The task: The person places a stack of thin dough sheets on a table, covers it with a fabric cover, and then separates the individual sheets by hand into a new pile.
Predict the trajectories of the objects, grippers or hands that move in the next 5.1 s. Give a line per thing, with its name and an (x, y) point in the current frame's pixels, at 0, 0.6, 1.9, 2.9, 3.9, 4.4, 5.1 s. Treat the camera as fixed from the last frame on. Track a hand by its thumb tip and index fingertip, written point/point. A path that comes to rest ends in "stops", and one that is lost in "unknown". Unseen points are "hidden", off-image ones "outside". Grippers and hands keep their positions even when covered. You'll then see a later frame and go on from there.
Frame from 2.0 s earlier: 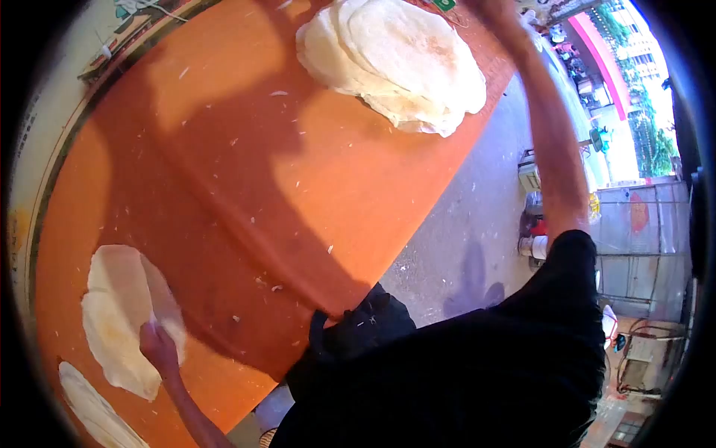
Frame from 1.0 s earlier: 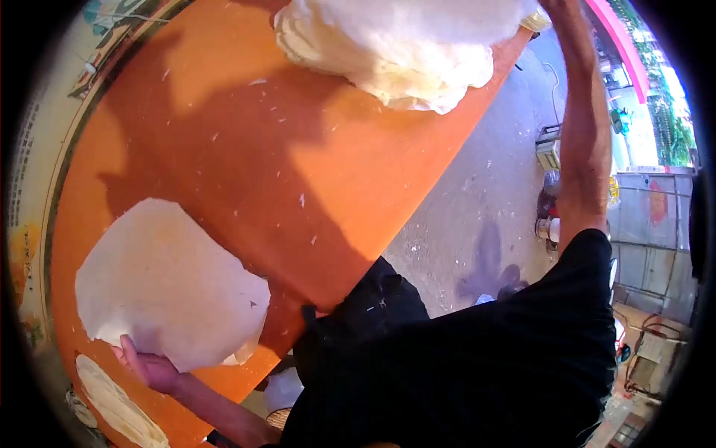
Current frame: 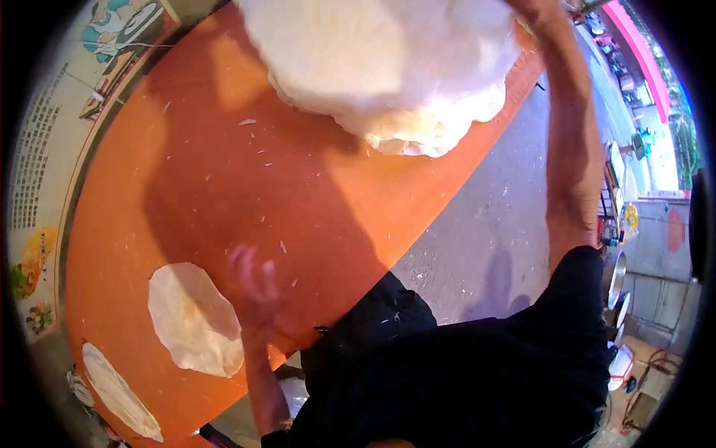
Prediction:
thin round dough sheet: (375, 45) (339, 31) stops
thin round dough sheet: (195, 319) (183, 320) (435, 17) (419, 27) stops
left hand: (266, 267)/(252, 251) (231, 327)/(224, 317) (304, 258)/(281, 250) (298, 207)/(276, 205) (307, 131)/(284, 133) unknown
right hand: outside (253, 266)/(259, 264) (424, 63)/(432, 41) (412, 26)/(412, 11) outside unknown

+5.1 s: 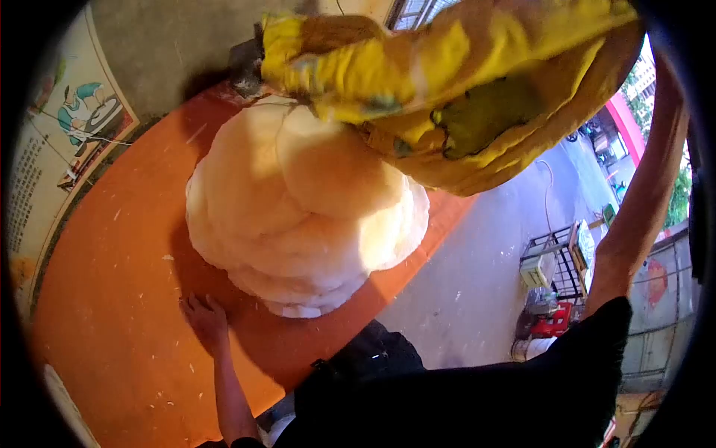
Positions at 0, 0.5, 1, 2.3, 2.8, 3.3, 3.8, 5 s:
yellow patterned fabric cover: (459, 95) (389, 184) (369, 195) (347, 198) (306, 99) (253, 228) (301, 227) (307, 196)
left hand: (206, 298)/(191, 294) (371, 278)/(377, 266) (406, 294)/(408, 277) (379, 311)/(370, 308) (210, 32)/(210, 38) (125, 323)/(120, 316) (216, 335)/(196, 334) (398, 168)/(386, 150)

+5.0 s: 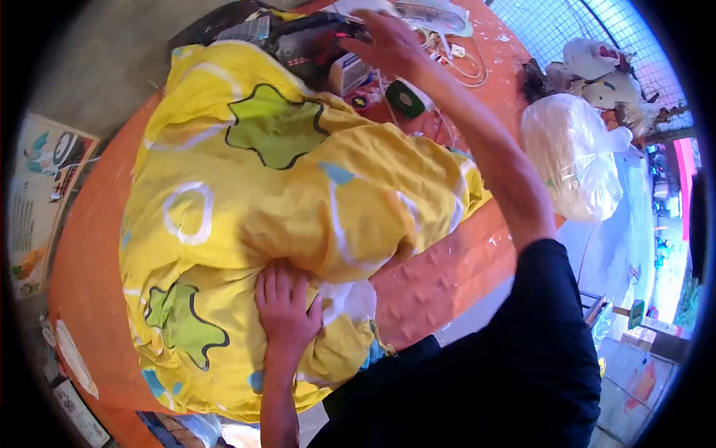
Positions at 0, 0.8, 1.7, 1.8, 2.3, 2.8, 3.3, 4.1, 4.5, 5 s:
yellow patterned fabric cover: (263, 213) (263, 213) (263, 213) (263, 213) (263, 213) (263, 213) (263, 213) (255, 245) (269, 228) (280, 217)
black portable speaker with handle: (313, 47) (460, 12) (517, 71) stops
small round red gadget on red cord: (359, 101) (359, 101) hidden hidden hidden (472, 113) (463, 132) (469, 138) stops
left hand: (318, 299)/(303, 273) (317, 294)/(302, 272) (321, 287)/(295, 265) (320, 287)/(294, 267) (318, 287)/(295, 264) (320, 284)/(297, 264) (320, 286)/(299, 264) (320, 295)/(279, 264) (329, 289)/(299, 256) (323, 289)/(298, 257)
right hand: (346, 43)/(349, 21) outside (513, 80)/(517, 76) (488, 78)/(491, 70) (460, 76)/(462, 70) (527, 75)/(519, 81) (523, 101)/(524, 99) (380, 286)/(370, 275) (413, 201)/(419, 200) (437, 147)/(440, 144)

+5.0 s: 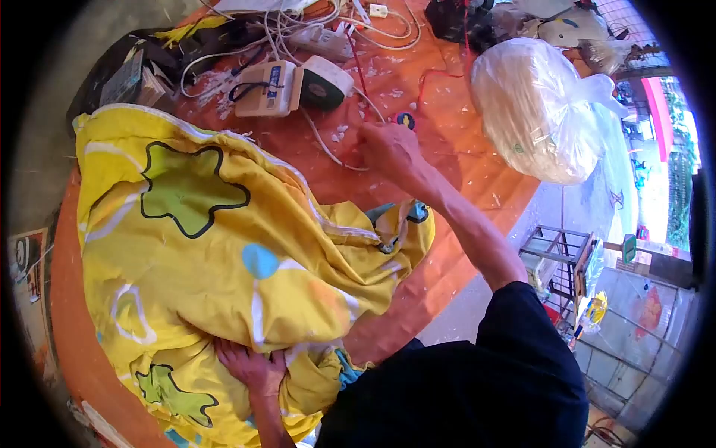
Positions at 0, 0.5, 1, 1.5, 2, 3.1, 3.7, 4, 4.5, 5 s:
yellow patterned fabric cover: (224, 258) (224, 258) (224, 258) (224, 258) (224, 258) (224, 258) (224, 258) (224, 258) (205, 316) (198, 298)
small round red gadget on red cord: (405, 121) (434, 122) (446, 57) (459, 60) stops
green and white cube speaker: (324, 85) (324, 85) (324, 85) (324, 85) (374, 56) stops
white box device with blue label: (266, 90) (266, 90) (266, 90) (266, 90) (266, 90) outside (388, 13) stops
left hand: (279, 338)/(239, 320) (278, 340)/(243, 324) (280, 337)/(240, 319) (281, 339)/(241, 320) (278, 341)/(243, 323) (279, 338)/(244, 318) (277, 338)/(244, 319) (271, 340)/(247, 326) (266, 346)/(245, 335) (245, 396)/(220, 390)
right hand: (366, 143)/(369, 138) (462, 144)/(464, 141) (484, 13)/(482, 7) (321, 101)/(337, 69) (376, 60)/(392, 47) outside (318, 126)/(325, 113) (305, 112)/(312, 102) (252, 407)/(240, 393) (235, 373)/(207, 321)

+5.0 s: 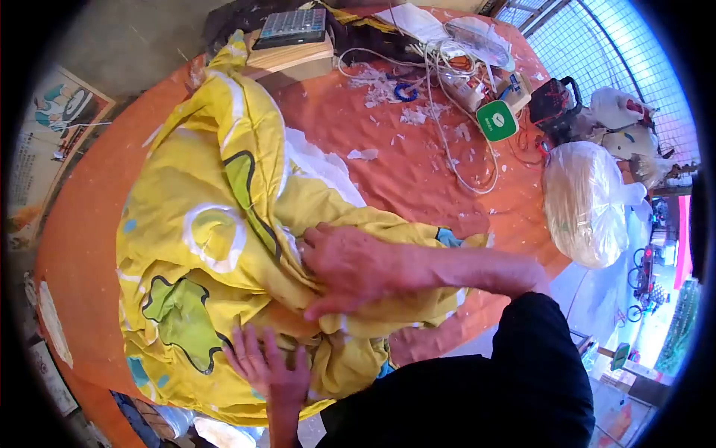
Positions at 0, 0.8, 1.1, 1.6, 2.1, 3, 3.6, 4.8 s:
yellow patterned fabric cover: (252, 246) (242, 292) (252, 306) (275, 300) (258, 353) (253, 358) (93, 343) (93, 343)
left hand: (291, 348)/(271, 331) (248, 430)/(201, 422) (262, 413)/(235, 406) (276, 398)/(251, 387) (310, 423)/(282, 414) (348, 415)/(345, 401) (282, 438)/(274, 430) outside
right hand: (316, 313)/(309, 253) (178, 311)/(160, 295) (140, 322)/(119, 304) (398, 135)/(410, 108) (390, 288)/(396, 271) (447, 264)/(445, 247) (343, 257)/(347, 238) (138, 320)/(143, 301)

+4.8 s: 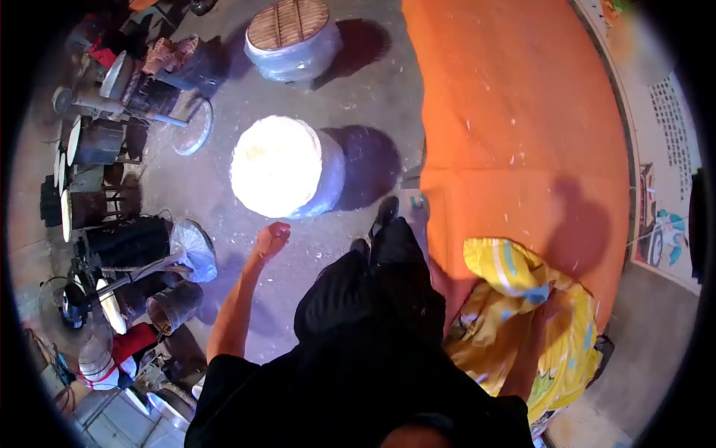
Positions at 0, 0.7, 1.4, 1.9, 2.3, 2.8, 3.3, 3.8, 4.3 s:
left hand: (286, 234)/(289, 230) (293, 154)/(295, 154) (293, 114)/(296, 116) (309, 20)/(310, 23) outside outside outside outside outside
right hand: (549, 286)/(551, 289) (468, 51)/(482, 42) (449, 42)/(463, 32) (448, 17)/(465, 10) outside outside outside outside outside

